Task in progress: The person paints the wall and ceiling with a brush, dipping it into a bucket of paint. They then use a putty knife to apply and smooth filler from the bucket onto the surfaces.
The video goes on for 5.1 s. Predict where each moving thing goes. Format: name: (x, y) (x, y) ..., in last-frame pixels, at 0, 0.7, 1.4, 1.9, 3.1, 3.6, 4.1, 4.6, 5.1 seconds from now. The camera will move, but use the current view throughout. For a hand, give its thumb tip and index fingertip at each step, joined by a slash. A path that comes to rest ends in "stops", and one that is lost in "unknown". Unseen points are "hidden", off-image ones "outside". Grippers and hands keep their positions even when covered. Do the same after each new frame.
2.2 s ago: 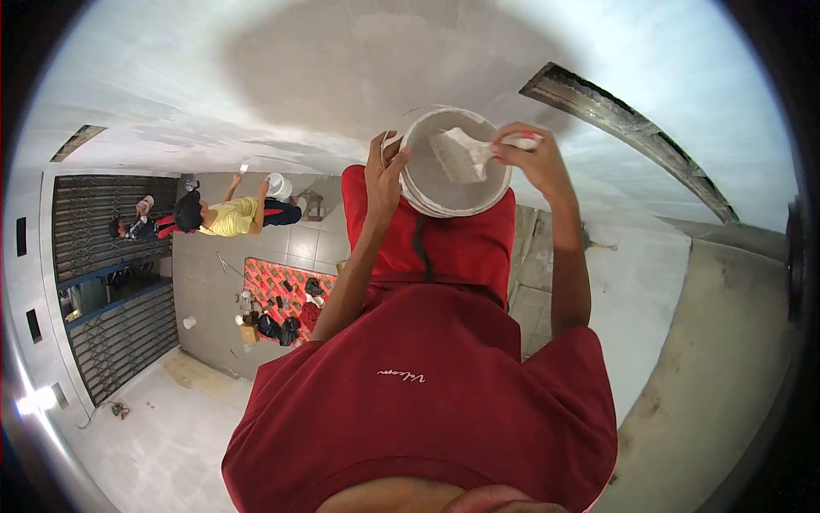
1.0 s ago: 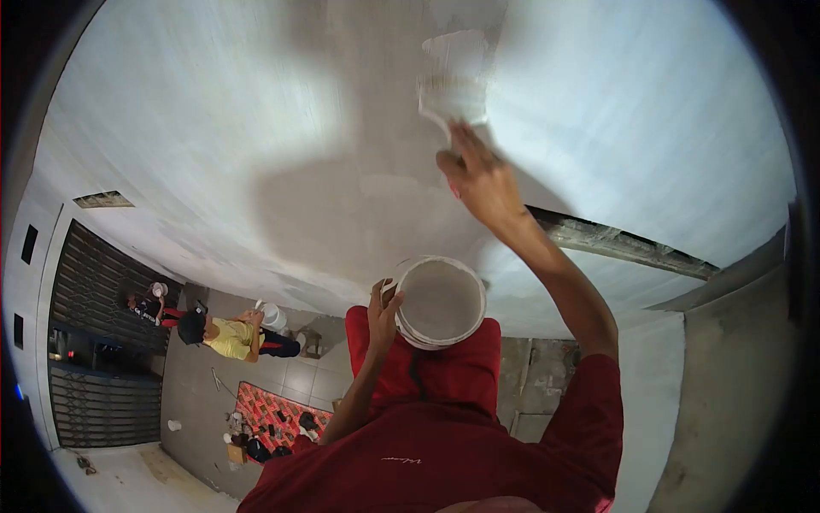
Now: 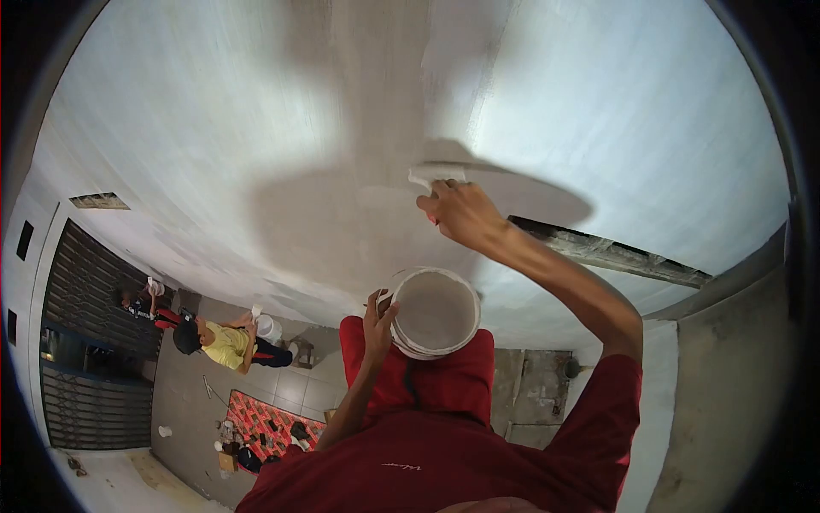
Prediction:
white paint brush with red handle tip: (438, 180) (461, 86) (481, 59) (443, 173) (468, 108) (442, 308) (435, 306) (473, 264) (444, 185)
right hand: (433, 214)/(437, 204) (442, 146)/(451, 134) (466, 126)/(472, 120) (447, 201)/(440, 198) (478, 145)/(462, 134) (446, 306)/(445, 304) (440, 303)/(438, 299) (512, 274)/(516, 268) (442, 226)/(439, 219)

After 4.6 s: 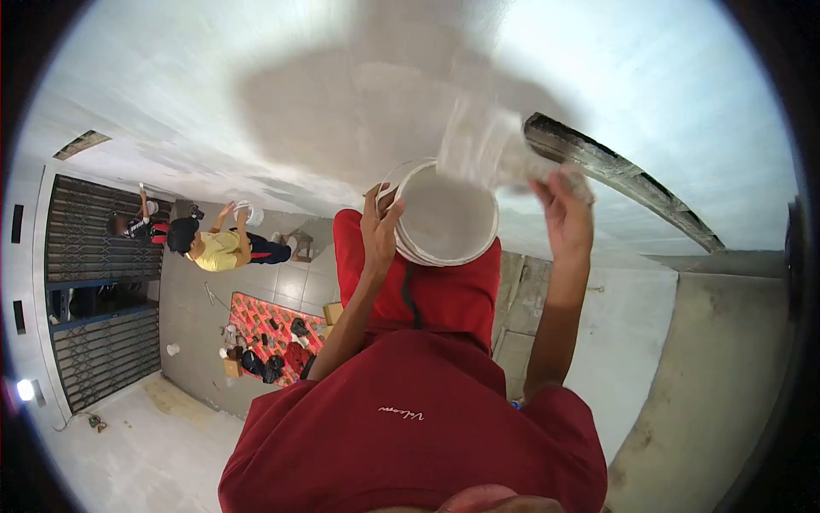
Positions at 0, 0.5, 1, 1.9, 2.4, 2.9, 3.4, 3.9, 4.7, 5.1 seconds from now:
white paint brush with red handle tip: (502, 156) (470, 51) outside outside (435, 78) outside (446, 83) outside (426, 187) (439, 181)
white paint bucket: (445, 214) (446, 213) (448, 211) (444, 211) (442, 211) (443, 213) (442, 212) (439, 193) stops
left hand: (399, 200)/(386, 183) (401, 200)/(388, 183) (400, 198)/(387, 182) (398, 198)/(384, 181) (397, 198)/(385, 182) (397, 200)/(385, 182) (397, 199)/(384, 181) (389, 184)/(377, 168) stops
right hand: (553, 179)/(559, 173) (463, 103)/(461, 93) (530, 44)/(509, 22) outside (445, 106)/(439, 99) outside (466, 112)/(459, 106) (477, 47)/(479, 33) (441, 190)/(435, 184) (448, 182)/(445, 178)

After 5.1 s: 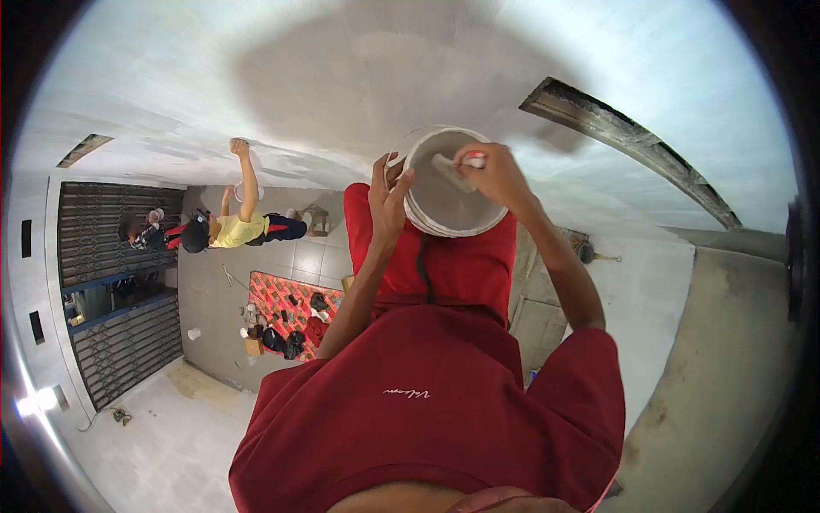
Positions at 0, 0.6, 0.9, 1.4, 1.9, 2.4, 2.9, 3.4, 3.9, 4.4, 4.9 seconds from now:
white paint brush with red handle tip: (457, 168) (512, 125) (470, 12) (463, 28) (441, 45) outside (430, 77) outside (462, 66) outside (505, 22)
right hand: (466, 169)/(463, 164) (561, 146)/(566, 136) (484, 68)/(479, 58) (466, 69)/(459, 61) (435, 94)/(436, 86) (500, 42)/(497, 32) (449, 96)/(445, 96) (482, 35)/(484, 24) (486, 83)/(479, 81) (514, 50)/(512, 39) (524, 59)/(508, 49)

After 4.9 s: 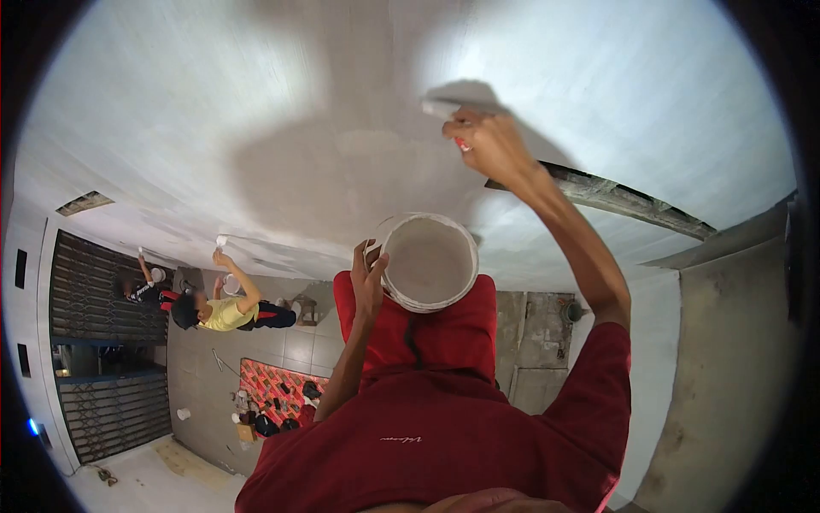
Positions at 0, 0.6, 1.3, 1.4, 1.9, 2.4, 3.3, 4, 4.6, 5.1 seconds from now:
white paint brush with red handle tip: (450, 113) (450, 165) (445, 114) (433, 145) (471, 12) (439, 132) (443, 131) (410, 250) (464, 252) outside
right hand: (468, 144)/(454, 137) (452, 193)/(451, 190) (443, 163)/(443, 157) (432, 184)/(434, 179) (502, 45)/(482, 37) (443, 172)/(442, 165) (451, 178)/(448, 168) (422, 253)/(414, 251) (507, 245)/(506, 236) (552, 16)/outside

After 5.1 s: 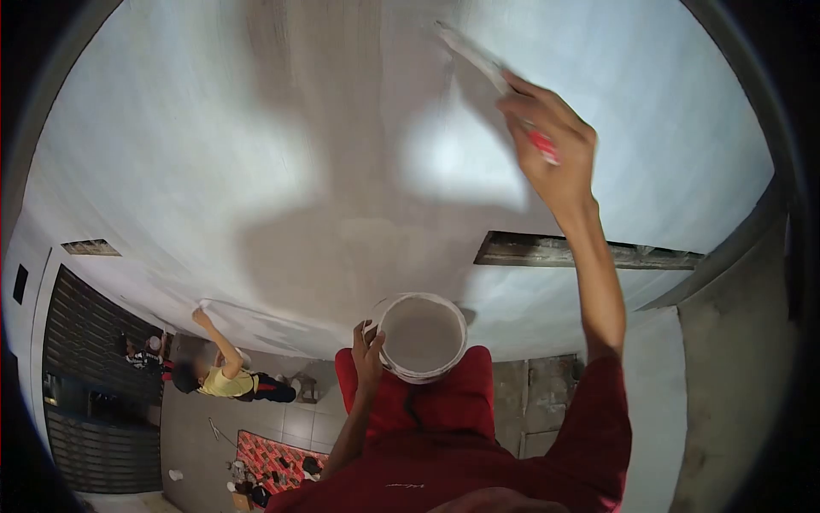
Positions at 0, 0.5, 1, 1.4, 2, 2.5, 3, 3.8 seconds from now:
white paint brush with red handle tip: (493, 77) (445, 155) (454, 39) (446, 125) (432, 181) (467, 46) (476, 100) (452, 103)
right hand: (510, 124)/(508, 111) (471, 182)/(453, 172) (471, 100)/(460, 90) (472, 157)/(451, 151) (441, 220)/(440, 215) (462, 33)/(456, 30) (486, 119)/(468, 111) (473, 116)/(457, 112)

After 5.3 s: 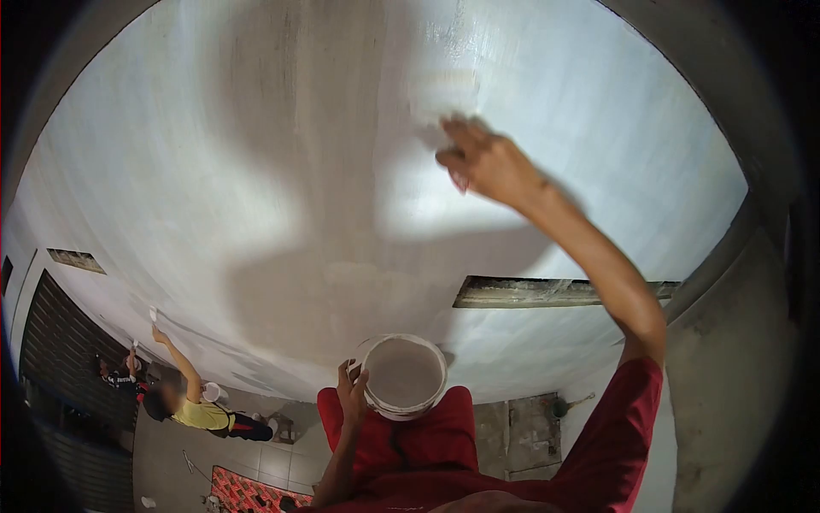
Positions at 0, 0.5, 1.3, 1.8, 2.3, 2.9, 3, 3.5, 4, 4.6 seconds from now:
white paint brush with red handle tip: (446, 108) (476, 10) (448, 134) outside outside (460, 27) (471, 3) (429, 230) (418, 357) (399, 366)
right hand: (455, 163)/(447, 158) outside (452, 148)/(442, 143) (499, 14)/(474, 2) (475, 2)/outside (487, 60)/(467, 47) (486, 30)/(466, 14) (441, 273)/(440, 270) (432, 357)/(430, 353) (406, 364)/(404, 361)

